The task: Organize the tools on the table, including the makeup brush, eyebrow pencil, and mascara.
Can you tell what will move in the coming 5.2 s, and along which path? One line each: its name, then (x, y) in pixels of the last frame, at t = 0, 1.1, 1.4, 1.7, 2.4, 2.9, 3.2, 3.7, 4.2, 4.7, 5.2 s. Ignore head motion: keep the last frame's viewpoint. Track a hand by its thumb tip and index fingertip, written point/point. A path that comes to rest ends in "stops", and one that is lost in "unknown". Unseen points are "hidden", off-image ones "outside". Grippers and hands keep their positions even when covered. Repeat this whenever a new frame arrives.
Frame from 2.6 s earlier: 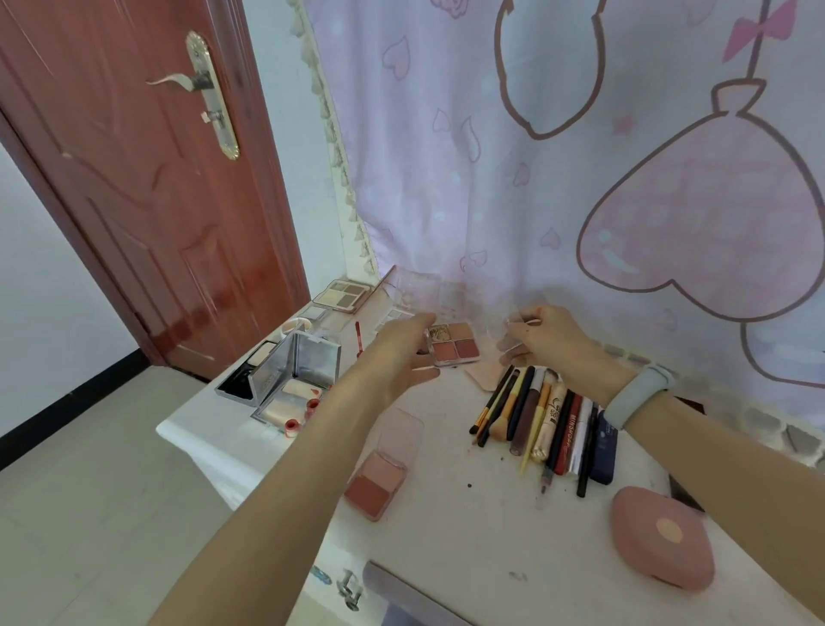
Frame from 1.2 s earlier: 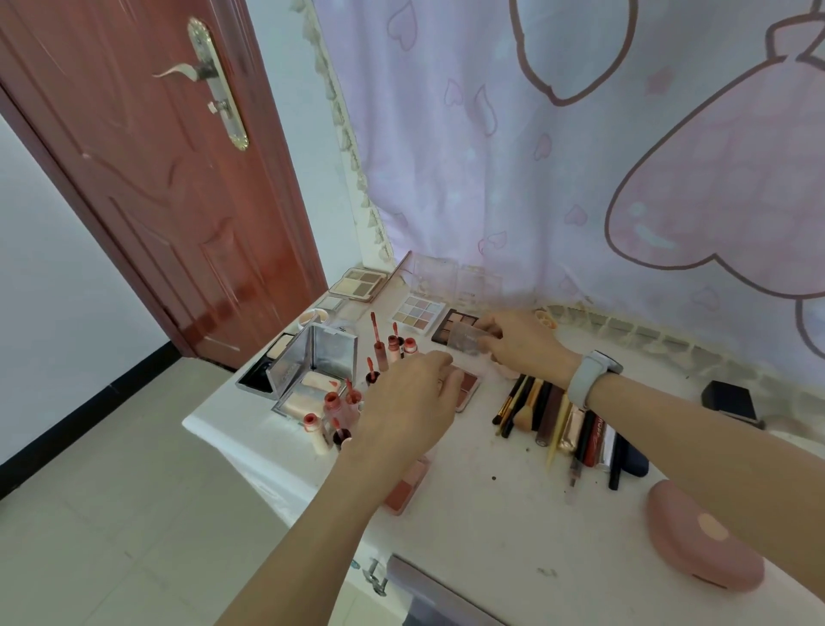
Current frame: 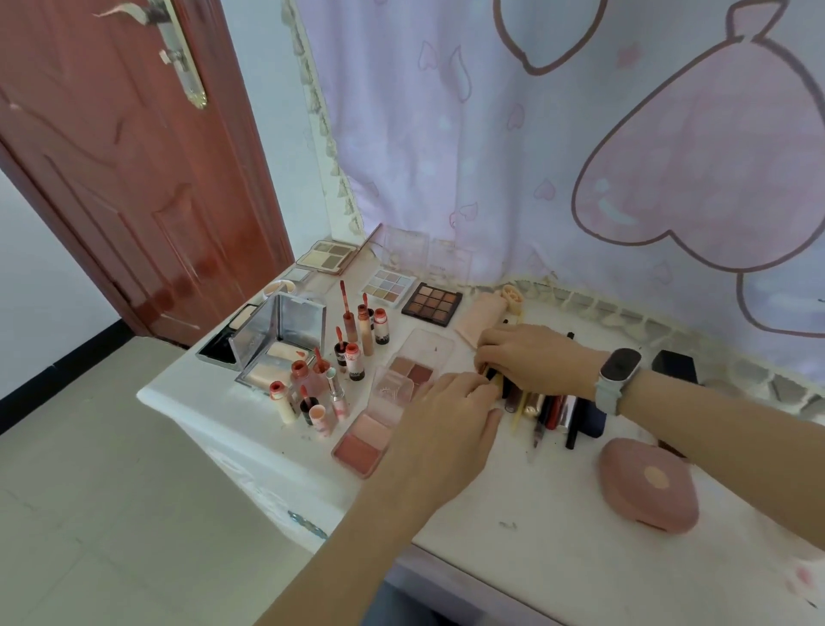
thin black brush with gold ferrule: hidden (494, 378) (471, 409) (456, 413) stops
thin yellow makeup brush: hidden hidden hidden hidden (539, 376) (509, 428) (457, 450) stops
slim black eyebrow pencil: (500, 381) (500, 381) (500, 381) (500, 381) (500, 381) (500, 381) (500, 381) (508, 392) (538, 419) (550, 453) (507, 410)
slim black pencil cap: hidden hidden hidden hidden hidden hidden hidden (520, 369) (597, 403) (610, 390) (622, 376)
left hand: (492, 406)/(492, 403) (489, 443)/(484, 432) (451, 435)/(452, 414) (475, 453)/(470, 431) (490, 452)/(482, 415) (470, 459)/(456, 434) (451, 459)/(435, 440) (451, 460)/(436, 433) (479, 461)/(464, 414) (542, 463)/(532, 454) (501, 433)/(538, 425)
right hand: (495, 363)/(474, 363) (509, 348)/(492, 352) (473, 403)/(459, 399) (519, 370)/(486, 360) (528, 334)/(495, 329) (516, 378)/(498, 367) (502, 417)/(491, 399) (516, 415)/(502, 413) (582, 399)/(581, 394) (566, 434)/(550, 438) (639, 360)/(629, 357)

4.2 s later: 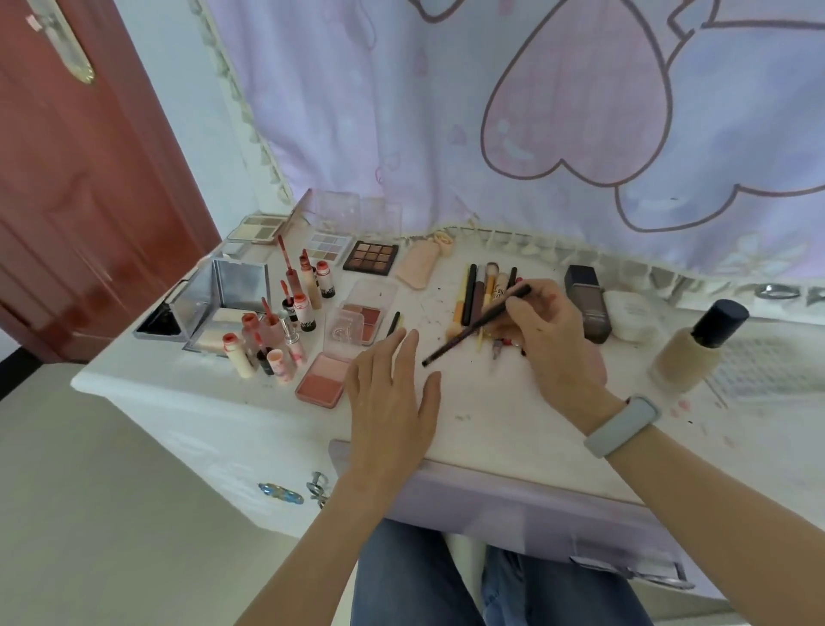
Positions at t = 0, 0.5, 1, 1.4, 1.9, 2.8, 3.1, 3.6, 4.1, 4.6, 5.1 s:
slim black eyebrow pencil: (476, 325) (500, 344) (466, 316) (463, 269) (460, 278) (452, 283) stops
slim black pencil cap: (518, 294) (524, 283) (529, 271) (515, 270) (474, 271) (453, 282) stops
yellow powder brush with tan bristles: (459, 307) (459, 307) (459, 307) (459, 307) (459, 307) (468, 291) (457, 310) (412, 372) (398, 344) (387, 368) (387, 368)
black eyeliner pen with white lettering: (469, 294) (469, 294) (469, 294) (469, 294) (469, 294) (469, 294) (469, 294) (469, 294) (469, 294) (474, 321) (503, 311)
black eyeliner cap: hidden hidden hidden hidden hidden hidden hidden hidden hidden (468, 354) (471, 334)
left hand: (431, 370)/(412, 336) (482, 353)/(474, 355) (446, 344)/(476, 329) (435, 291)/(450, 285) (435, 292)/(430, 283) (459, 310)/(446, 316) (448, 335)/(439, 335) (395, 409)/(386, 411) (395, 392)/(388, 382) (458, 379)/(460, 376) (492, 346)/(460, 310)
right hand: (508, 299)/(506, 293) (498, 327)/(485, 327) (547, 259)/(539, 256) (512, 263)/(514, 265) (479, 274)/(476, 281) (498, 278)/(477, 278) (487, 289)/(467, 272) (430, 354)/(409, 347) (465, 315)/(470, 303) (476, 366)/(466, 352) (512, 282)/(505, 279)

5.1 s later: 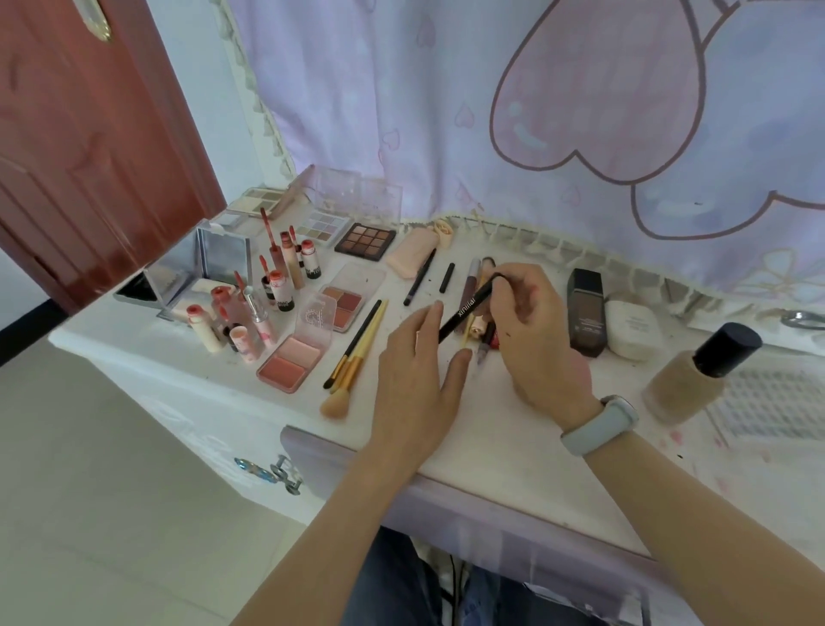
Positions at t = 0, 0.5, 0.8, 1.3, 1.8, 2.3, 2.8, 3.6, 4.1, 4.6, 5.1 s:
black eyeliner pen with white lettering: (467, 310) (474, 323) (499, 251) (442, 279) (456, 258) (466, 264) (456, 263) (467, 266) (457, 262) (447, 260) (433, 271)
black eyeliner cap: (443, 332) (451, 344) hidden hidden hidden hidden hidden hidden (449, 277) (444, 272) (441, 273)
reddish-brown lip gloss tube: (468, 292) (468, 292) (468, 292) (468, 292) (468, 292) (468, 292) (468, 292) (468, 292) (468, 292) (468, 292) (453, 308)
left hand: (465, 347)/(440, 305) (477, 335)/(471, 314) (422, 351)/(425, 300) (414, 348)/(390, 286) (452, 264)/(442, 257) (457, 276)/(440, 277) (446, 273)/(431, 269) (435, 274)/(434, 263) (440, 277)/(432, 272) (439, 271)/(423, 266) (427, 295)/(420, 277)
right hand: (495, 279)/(486, 275) (497, 288)/(490, 288) (516, 259)/(518, 255) (447, 294)/(444, 276) (490, 295)/(482, 289) (496, 294)/(485, 290) (495, 294)/(484, 291) (491, 297)/(484, 289) (492, 298)/(487, 291) (493, 296)/(484, 289) (460, 299)/(438, 299)

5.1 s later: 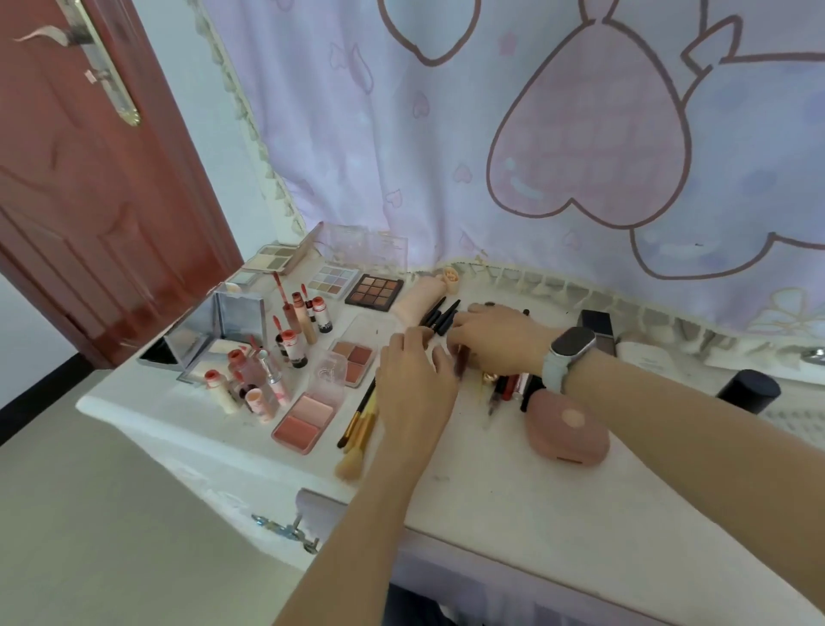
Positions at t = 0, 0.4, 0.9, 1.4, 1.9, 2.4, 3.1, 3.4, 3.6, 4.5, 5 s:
reddish-brown lip gloss tube: (462, 359) (492, 276) (481, 349) (478, 356) (507, 363) (506, 357) (510, 361) (510, 360) (510, 358) (458, 387) (436, 383)
lip gloss wand with silver-white handle: (478, 311) (472, 308) (425, 350) (418, 352) (457, 383) (452, 370) (438, 385) (452, 396) (443, 390) (511, 371) (541, 339)
left hand: (435, 346)/(428, 328) (439, 365)/(428, 340) (408, 365)/(387, 323) (417, 358)/(375, 324) (436, 373)/(439, 403) (440, 362)/(445, 380) (470, 365)/(463, 367) (474, 372)/(467, 381) (456, 362)/(467, 388) (438, 388)/(444, 373) (419, 387)/(420, 380)
right hand: (469, 346)/(448, 347) (486, 280)/(485, 275) (519, 339)/(509, 327) (518, 337)/(499, 344) (552, 325)/(535, 331) (558, 330)/(538, 331) (560, 332)/(542, 332) (540, 315)/(540, 330) (543, 323)/(539, 329) (522, 322)/(507, 348) (564, 309)/(535, 313)

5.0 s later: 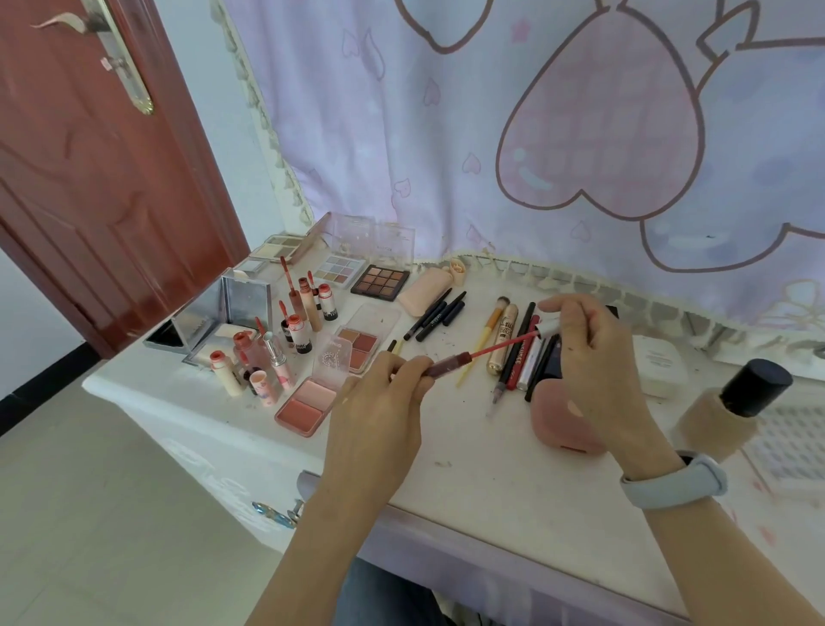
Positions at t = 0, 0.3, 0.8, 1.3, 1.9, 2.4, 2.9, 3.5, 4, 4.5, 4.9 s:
reddish-brown lip gloss tube: (441, 368) (414, 346) (430, 376) (415, 383) (407, 384) stops
lip gloss wand with silver-white handle: (548, 327) (565, 318) (526, 349) (455, 392) (432, 407) (427, 411) (443, 401) stops
yellow brush with gray-brown bristles: (486, 336) (486, 336) (486, 336) (486, 336) (486, 336) (486, 336) (486, 336) (429, 359) (381, 378) (307, 439) (323, 439)
left hand: (424, 371)/(424, 366) (397, 378)/(400, 332) (422, 394)/(418, 393) (396, 408)/(393, 413) (381, 409)/(380, 416) (386, 410)/(383, 413) (392, 409)/(388, 401) (395, 408)/(389, 396) (367, 411)/(362, 370) (298, 476)/(286, 460) (313, 472)/(306, 463)
right hand: (572, 296)/(542, 300) (585, 308)/(560, 295) (537, 336)/(516, 367) (463, 394)/(455, 381) (432, 404)/(437, 396) (418, 415)/(426, 392) (471, 363)/(452, 347) (473, 321)/(458, 318) (424, 321)/(422, 321) (454, 363)/(442, 348) (440, 390)/(438, 361)

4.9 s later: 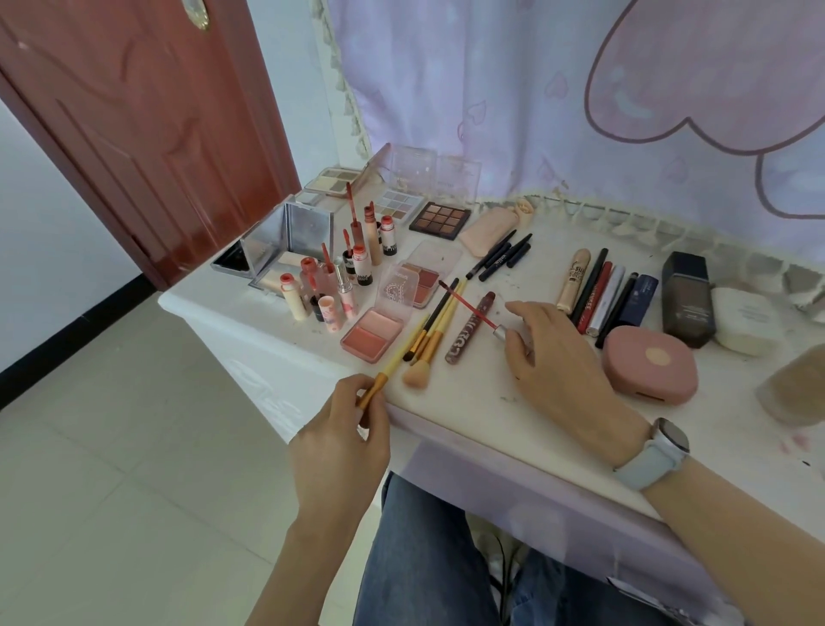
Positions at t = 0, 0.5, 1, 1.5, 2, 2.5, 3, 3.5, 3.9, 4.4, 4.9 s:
yellow brush with gray-brown bristles: (391, 365) (404, 336) (407, 343) (411, 336) (424, 330) stops
gold mascara tube: (572, 281) (572, 281) (572, 281) (572, 281) (572, 281) (568, 259) (594, 307) (666, 373) (627, 381) (606, 383) (596, 381)
left hand: (378, 396)/(372, 387) (394, 376)/(392, 349) (399, 396)/(388, 360) (382, 389)/(382, 365) (434, 360)/(426, 340) (536, 395)/(534, 389) (536, 393)/(535, 380) (641, 371)/(610, 338) (598, 384)/(564, 392) (585, 396)/(554, 378) (574, 380)/(544, 374)
right hand: (507, 329)/(504, 300) (503, 334)/(502, 310) (502, 346)/(507, 325) (500, 347)/(511, 329) (534, 287)/(538, 272) (552, 284)/(562, 278) (586, 308)/(577, 292) (667, 314)/(652, 341) (617, 358)/(597, 321) (613, 363)/(589, 323) (616, 355)/(574, 332)

